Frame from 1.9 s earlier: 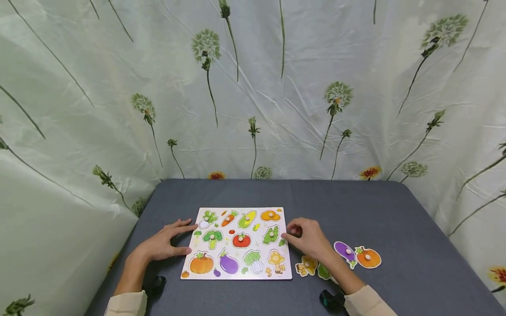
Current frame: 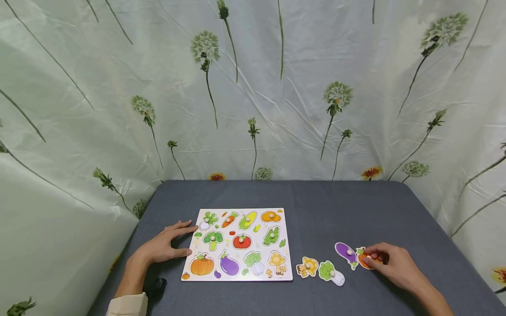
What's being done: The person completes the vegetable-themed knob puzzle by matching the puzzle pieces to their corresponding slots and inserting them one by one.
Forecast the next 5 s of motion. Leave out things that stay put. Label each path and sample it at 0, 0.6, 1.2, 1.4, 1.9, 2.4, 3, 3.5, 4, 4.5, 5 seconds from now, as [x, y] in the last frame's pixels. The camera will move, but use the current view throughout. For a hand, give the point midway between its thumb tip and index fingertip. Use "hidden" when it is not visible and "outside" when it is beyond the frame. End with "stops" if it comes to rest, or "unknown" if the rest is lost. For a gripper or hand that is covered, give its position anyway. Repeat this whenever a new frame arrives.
orange pumpkin puzzle piece: [368, 259] [368, 259] [362, 254] [359, 251] [347, 238] [324, 229] [293, 233] [270, 236] [255, 240] [236, 247] [218, 257]
right hand: [364, 260] [367, 261] [363, 258] [360, 255] [348, 242] [324, 234] [291, 238] [268, 240] [253, 243] [233, 251] [215, 260]

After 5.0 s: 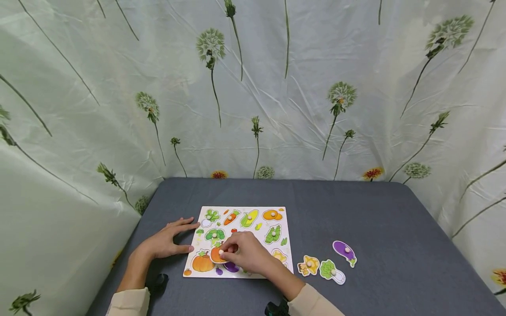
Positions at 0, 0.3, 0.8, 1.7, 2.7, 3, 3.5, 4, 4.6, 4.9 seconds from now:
orange pumpkin puzzle piece: [220, 254] [212, 256] [203, 262] stops
right hand: [217, 257] [209, 260] [200, 265] [199, 264] [214, 254] [230, 250] [263, 244] [292, 238] [331, 238] [341, 242]

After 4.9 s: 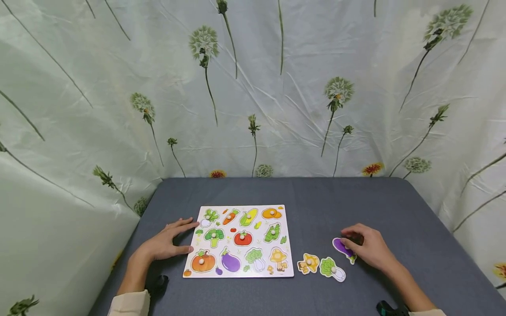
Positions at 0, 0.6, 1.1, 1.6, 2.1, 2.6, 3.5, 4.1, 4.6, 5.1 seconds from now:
purple eggplant puzzle piece: [344, 249] [344, 249] [344, 245] [340, 239] [328, 236] [313, 236] [276, 239] [262, 243] [247, 247] [236, 255]
right hand: [341, 240] [344, 250] [345, 250] [341, 243] [329, 240] [313, 241] [276, 244] [260, 249] [244, 252] [234, 260]

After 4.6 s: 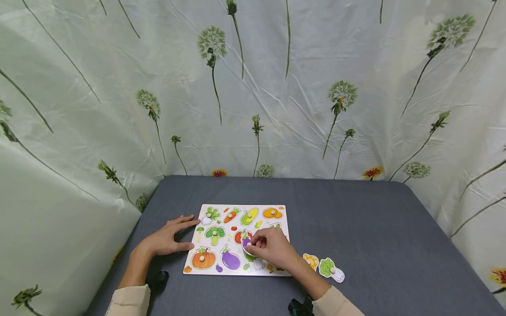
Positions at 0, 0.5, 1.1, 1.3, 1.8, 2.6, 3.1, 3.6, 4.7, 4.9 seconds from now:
purple eggplant puzzle piece: [248, 245] [237, 253] [230, 257] stops
right hand: [245, 250] [234, 257] [228, 262] [226, 263] [225, 263] [238, 256] [262, 245] [287, 242] [323, 261] [325, 266]

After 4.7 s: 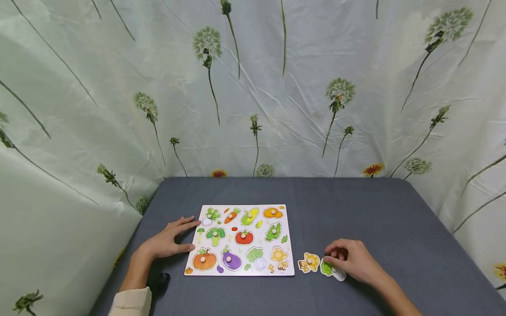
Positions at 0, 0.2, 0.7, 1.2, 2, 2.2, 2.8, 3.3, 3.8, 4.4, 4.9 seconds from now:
green and white cabbage puzzle piece: [333, 269] [333, 269] [333, 269] [331, 265] [308, 243] [300, 242] [283, 244] [270, 246] [261, 254] [256, 258] [255, 258]
right hand: [324, 260] [326, 265] [331, 274] [331, 269] [307, 249] [299, 246] [281, 248] [268, 251] [259, 258] [253, 263] [253, 263]

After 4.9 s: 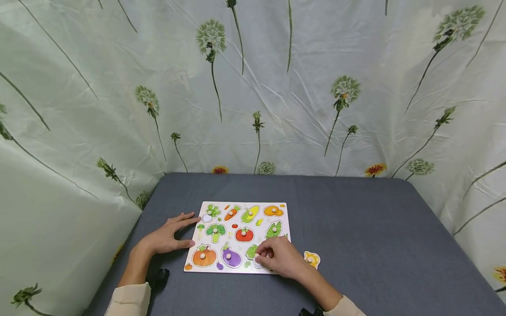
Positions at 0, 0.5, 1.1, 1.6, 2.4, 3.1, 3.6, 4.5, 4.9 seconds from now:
right hand: [253, 261] [254, 261] [262, 253] [282, 244] [300, 252] [308, 263] [307, 264] [307, 261] [304, 258]

